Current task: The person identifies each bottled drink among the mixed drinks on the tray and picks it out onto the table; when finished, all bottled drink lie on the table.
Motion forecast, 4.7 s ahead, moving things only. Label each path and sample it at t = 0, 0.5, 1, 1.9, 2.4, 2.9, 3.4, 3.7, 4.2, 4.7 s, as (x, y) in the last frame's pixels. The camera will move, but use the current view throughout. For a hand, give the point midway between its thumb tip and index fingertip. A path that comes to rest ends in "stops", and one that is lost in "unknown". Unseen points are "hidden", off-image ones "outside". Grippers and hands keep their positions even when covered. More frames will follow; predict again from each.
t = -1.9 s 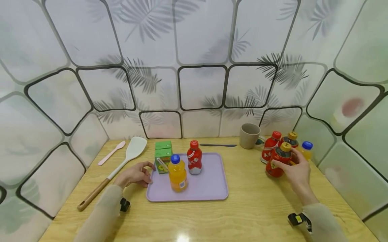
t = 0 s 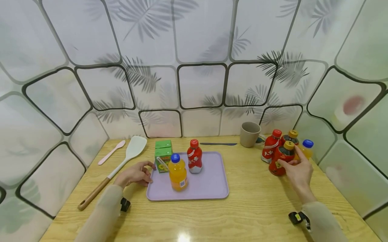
right hand: (286, 151) (289, 151) (278, 151) (237, 156) (219, 157) (205, 155) (199, 151) (196, 150) (193, 151) (200, 150)

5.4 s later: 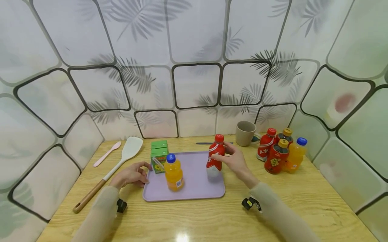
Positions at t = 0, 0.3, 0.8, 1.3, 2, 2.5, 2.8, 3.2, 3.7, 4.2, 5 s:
red and white bottle with red cap: (216, 157) (222, 159) (236, 159) (251, 163) (265, 165) (274, 166) (281, 168) (294, 169) (304, 169) stops
right hand: (216, 148) (221, 150) (235, 152) (254, 154) (267, 158) (275, 160) (283, 162) (295, 163) (304, 164) (307, 162) (314, 154)

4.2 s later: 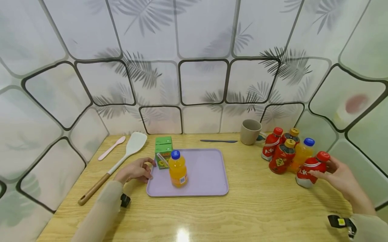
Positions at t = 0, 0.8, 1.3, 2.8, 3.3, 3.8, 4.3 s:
right hand: (313, 163) (322, 155) (315, 152) (226, 162) (211, 162) (195, 161) (184, 160)

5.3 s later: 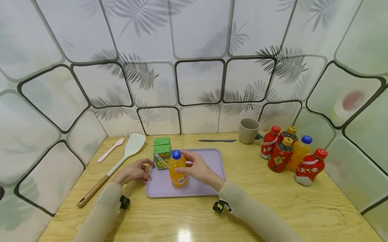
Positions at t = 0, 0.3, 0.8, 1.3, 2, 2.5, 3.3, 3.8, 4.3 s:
orange juice bottle with blue cap: (178, 170) (185, 169) (207, 161) (229, 160) (257, 160) (267, 159) (288, 166) (291, 169) (292, 168)
right hand: (176, 160) (183, 158) (207, 150) (230, 149) (260, 150) (274, 148) (292, 154) (293, 159) (295, 158)

